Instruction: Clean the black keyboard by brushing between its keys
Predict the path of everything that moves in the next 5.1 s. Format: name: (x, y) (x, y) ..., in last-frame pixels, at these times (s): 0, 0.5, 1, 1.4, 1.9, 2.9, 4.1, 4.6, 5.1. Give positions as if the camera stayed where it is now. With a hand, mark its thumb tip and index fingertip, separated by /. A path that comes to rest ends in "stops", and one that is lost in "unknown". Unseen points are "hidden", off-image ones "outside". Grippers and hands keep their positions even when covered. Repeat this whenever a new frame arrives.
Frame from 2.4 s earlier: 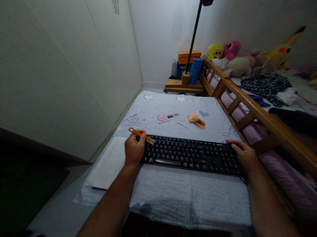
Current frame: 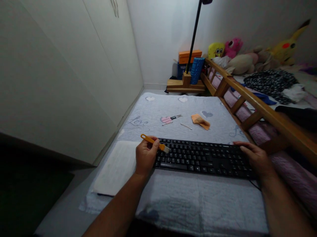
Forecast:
small orange cleaning brush: (155, 144) (158, 142) (144, 142) (152, 142) (138, 141) (135, 140) (157, 146) (157, 146) (135, 145)
left hand: (159, 139)/(158, 140) (162, 140)/(159, 141) (146, 138)/(146, 137) (155, 137)/(154, 140) (140, 137)/(141, 135) (138, 137)/(138, 135) (160, 142)/(159, 144) (158, 144)/(158, 146) (138, 143)/(138, 145)

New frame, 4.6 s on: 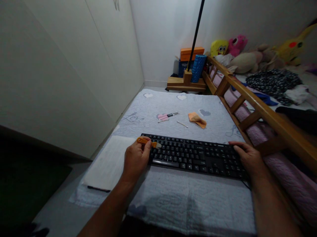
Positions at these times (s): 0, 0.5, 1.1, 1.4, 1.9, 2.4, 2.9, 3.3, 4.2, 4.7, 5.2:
small orange cleaning brush: (149, 143) (127, 141) (127, 141) (144, 146) (160, 149) (157, 147) (147, 148) (130, 146) (137, 149) (121, 148) (120, 148)
left hand: (150, 141)/(151, 142) (130, 139)/(131, 141) (128, 139)/(130, 141) (146, 143)/(145, 143) (161, 147)/(161, 147) (160, 145)/(159, 145) (148, 146)/(149, 146) (134, 144)/(134, 145) (139, 147)/(139, 147) (125, 146)/(125, 147) (124, 146)/(124, 147)

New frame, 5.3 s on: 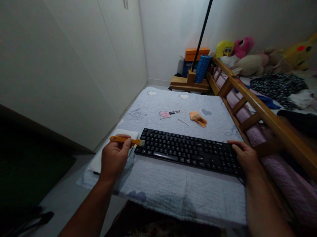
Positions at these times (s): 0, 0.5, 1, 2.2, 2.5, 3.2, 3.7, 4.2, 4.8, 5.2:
small orange cleaning brush: (128, 140) (123, 141) (125, 140) (140, 141) (160, 147) (136, 143) (121, 139) (155, 149) (140, 147) (123, 144)
left hand: (131, 138)/(130, 139) (127, 138)/(126, 140) (129, 138)/(127, 139) (143, 138)/(140, 139) (163, 143)/(161, 144) (139, 140)/(138, 141) (125, 137)/(124, 139) (159, 146)/(157, 147) (142, 145)/(141, 146) (126, 143)/(125, 143)

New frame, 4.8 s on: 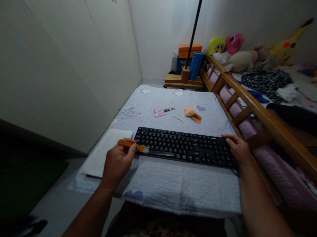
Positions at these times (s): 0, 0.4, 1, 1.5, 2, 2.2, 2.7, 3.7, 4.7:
small orange cleaning brush: (134, 146) (116, 144) (130, 147) (117, 144) (130, 146) (122, 146) (135, 144) (129, 145) (125, 145)
left hand: (136, 144)/(136, 145) (119, 143)/(118, 143) (133, 143)/(131, 144) (120, 141)/(118, 142) (133, 143)/(131, 144) (125, 143)/(123, 144) (138, 142)/(136, 142) (132, 142)/(130, 143) (128, 143)/(126, 144)

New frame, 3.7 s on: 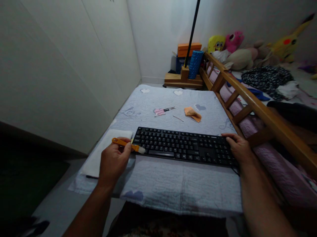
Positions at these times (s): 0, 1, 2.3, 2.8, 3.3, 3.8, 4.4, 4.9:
small orange cleaning brush: (129, 145) (125, 145) (135, 141) (118, 140) (127, 141) (134, 136) (152, 138) (131, 136)
left hand: (131, 143)/(130, 143) (128, 143)/(126, 144) (139, 139)/(137, 139) (121, 137)/(120, 139) (131, 137)/(129, 139) (138, 134)/(135, 134) (154, 136)/(154, 136) (133, 134)/(131, 135)

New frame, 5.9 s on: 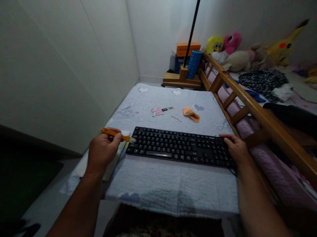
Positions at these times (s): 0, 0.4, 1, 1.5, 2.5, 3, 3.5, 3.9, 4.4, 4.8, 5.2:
small orange cleaning brush: (119, 136) (131, 133) (154, 135) (131, 134) (118, 133) (130, 139) (155, 161) (178, 141) (167, 134) (179, 134) (173, 136)
left hand: (122, 134)/(121, 134) (135, 131)/(133, 131) (156, 133)/(156, 134) (134, 131)/(133, 132) (120, 131)/(120, 133) (134, 138)/(135, 138) (160, 158)/(163, 158) (141, 129)/(142, 126) (135, 125)/(138, 124) (138, 128)/(142, 127) (138, 128)/(142, 127)
right hand: (223, 138)/(219, 136) (223, 138)/(219, 136) (224, 138)/(220, 136) (223, 138)/(219, 137) (224, 138)/(219, 136) (229, 134)/(227, 132) (161, 158)/(155, 159) (171, 139)/(165, 142) (163, 135)/(163, 137) (176, 134)/(176, 137) (171, 134)/(170, 138)

